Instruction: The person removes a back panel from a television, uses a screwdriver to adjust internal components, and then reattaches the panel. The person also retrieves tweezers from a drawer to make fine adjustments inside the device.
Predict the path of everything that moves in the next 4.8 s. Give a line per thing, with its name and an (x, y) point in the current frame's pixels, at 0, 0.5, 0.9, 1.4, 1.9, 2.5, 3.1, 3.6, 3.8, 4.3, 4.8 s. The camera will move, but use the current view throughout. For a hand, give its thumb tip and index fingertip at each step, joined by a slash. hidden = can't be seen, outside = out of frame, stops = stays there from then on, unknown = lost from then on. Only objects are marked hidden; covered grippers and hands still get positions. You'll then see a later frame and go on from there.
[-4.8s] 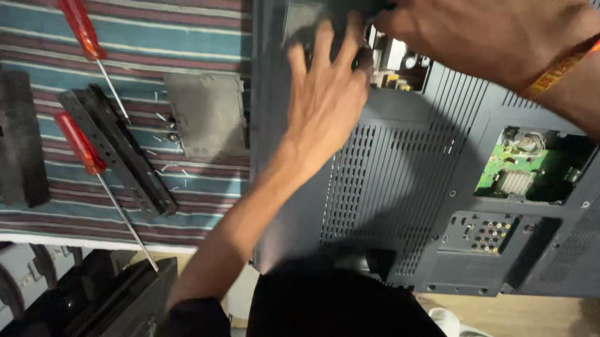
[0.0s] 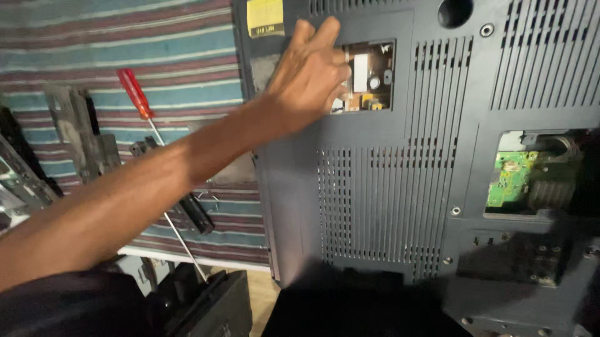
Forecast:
metal tweezers: hidden hidden hidden (390, 95) (424, 115) (485, 152) (374, 63) (348, 86) (343, 86) (330, 86) (318, 86)
left hand: (347, 91)/(334, 85) (347, 84)/(336, 69) (326, 64)/(321, 25) (366, 106)/outside (363, 140)/(354, 87) (345, 180)/(341, 153) (348, 147)/(326, 125) (354, 107)/(345, 109) (351, 108)/(340, 110) (352, 104)/(341, 111) (349, 103)/(340, 105)

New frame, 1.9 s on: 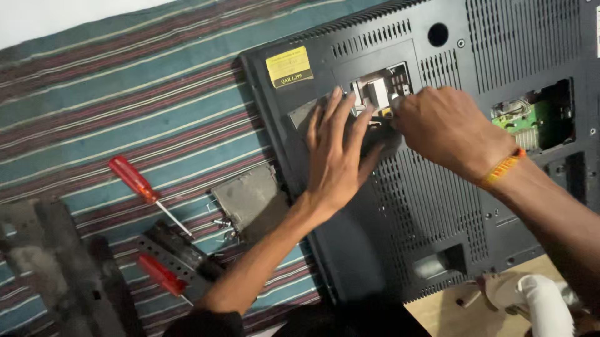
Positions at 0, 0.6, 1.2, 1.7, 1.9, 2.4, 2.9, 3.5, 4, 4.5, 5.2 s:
metal tweezers: (437, 112) (505, 120) (403, 83) (373, 106) (369, 107) (360, 110) (350, 112) (342, 101) (352, 99) (338, 101) (451, 145)
left hand: (381, 149)/(368, 107) (380, 187)/(372, 164) (377, 157)/(356, 144) (366, 124)/(358, 128) (364, 126)/(355, 130) (364, 122)/(355, 131) (363, 122)/(354, 126) (360, 117)/(350, 117) (354, 111)/(344, 109) (352, 113)/(342, 111) (420, 159)/(402, 140)
right hand: (405, 118)/(414, 121) (489, 129)/(473, 116) (399, 88)/(391, 76) (377, 113)/(365, 112) (383, 119)/(367, 116) (380, 124)/(360, 120) (351, 112)/(355, 106) (343, 112)/(344, 111) (363, 92)/(349, 89) (348, 95)/(336, 94) (462, 112)/(441, 117)

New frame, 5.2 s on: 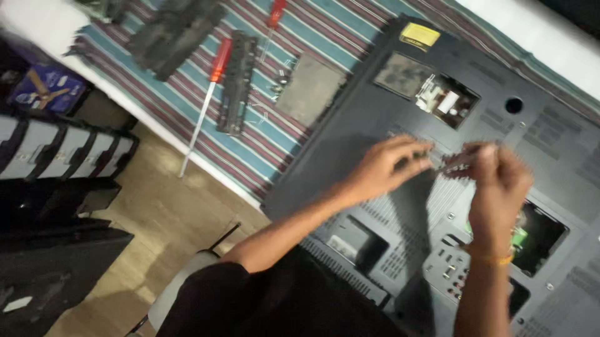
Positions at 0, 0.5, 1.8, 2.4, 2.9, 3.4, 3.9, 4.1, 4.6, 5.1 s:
metal tweezers: (457, 162) (308, 133) (282, 133) (272, 141) stops
small cover panel with white sticker: (403, 75) (403, 75) (445, 99) stops
plain dark grey cover panel: (310, 89) (310, 89) (310, 89) (310, 89) (309, 57) (308, 108) (472, 212) (519, 224) (503, 215) (526, 237)
left hand: (426, 166)/(427, 149) (302, 145)/(301, 140) (274, 135)/(276, 125) (288, 99)/(282, 84) (315, 6)/(315, 11) (293, 69)/(295, 71) (418, 164)/(425, 140) (455, 195)/(462, 170) (454, 221)/(471, 188) (491, 207)/(504, 193)
right hand: (484, 148)/(467, 149) (364, 175)/(367, 167) (433, 110)/(484, 91) (385, 168)/(412, 155) (403, 170)/(419, 161) (334, 151)/(355, 130) (462, 250)/(474, 234) (510, 254)/(521, 236) (489, 240)/(499, 222) (569, 277)/(575, 257)

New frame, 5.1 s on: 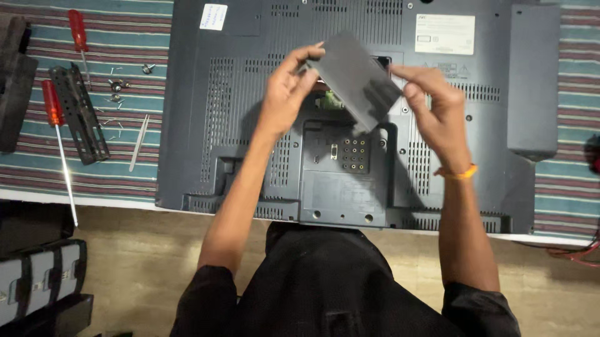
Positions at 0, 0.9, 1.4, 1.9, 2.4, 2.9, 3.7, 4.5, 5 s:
plain dark grey cover panel: (356, 81) (358, 72) (356, 83) (354, 83) (355, 84) (340, 82) stops
left hand: (314, 75)/(320, 59) (326, 82)/(317, 63) (336, 114)/(323, 81) (333, 115)/(321, 82) (333, 127)/(322, 80) (292, 40)/(288, 19) (171, 155)/(170, 151) (120, 162)/(118, 160) (98, 194)/(96, 193)
right hand: (402, 90)/(397, 72) (363, 98)/(352, 78) (356, 114)/(351, 93) (355, 113)/(350, 91) (349, 124)/(349, 94) (339, 57)/(352, 18) (341, 79)/(351, 52) (107, 68)/(123, 75) (83, 172)/(91, 150)

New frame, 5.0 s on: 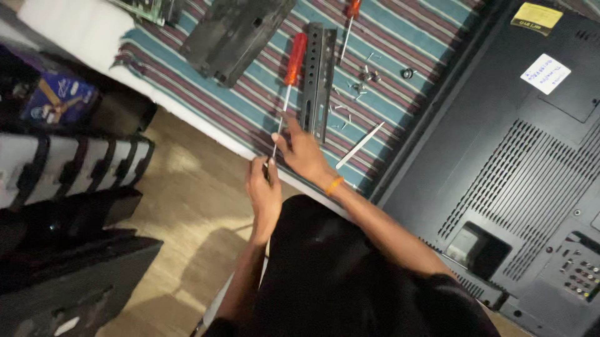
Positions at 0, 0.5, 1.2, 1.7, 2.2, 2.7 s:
long red-handled screwdriver: (285, 105) (526, 128) (559, 256) (542, 266) (527, 305) (469, 242)
small metal screw: hidden hidden (398, 161) (383, 174) (376, 216) (363, 221)
left hand: (273, 160)/(270, 157) (335, 127)/(334, 118) (387, 153)/(396, 159) (379, 164)/(379, 176) (344, 178)/(351, 201) (316, 208)/(321, 218)
right hand: (274, 135)/(285, 113) (493, 121)/(508, 119) (537, 241)/(542, 239) (489, 231)/(500, 233) (445, 240)/(456, 248) (404, 218)/(411, 218)

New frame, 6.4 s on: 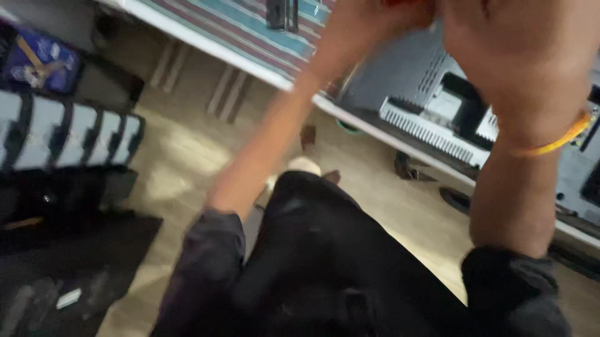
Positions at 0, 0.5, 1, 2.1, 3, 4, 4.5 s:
long red-handled screwdriver: (412, 5) (414, 10) outside outside outside (505, 41) (509, 20)
left hand: (428, 26)/(429, 1) (419, 19)/(417, 8) (425, 25)/outside (444, 3)/outside (446, 14)/outside (326, 13)/(326, 6) (352, 6)/(359, 15)
right hand: outside (408, 5)/(417, 1) outside outside outside (476, 41)/(523, 16) (526, 14)/(571, 9)

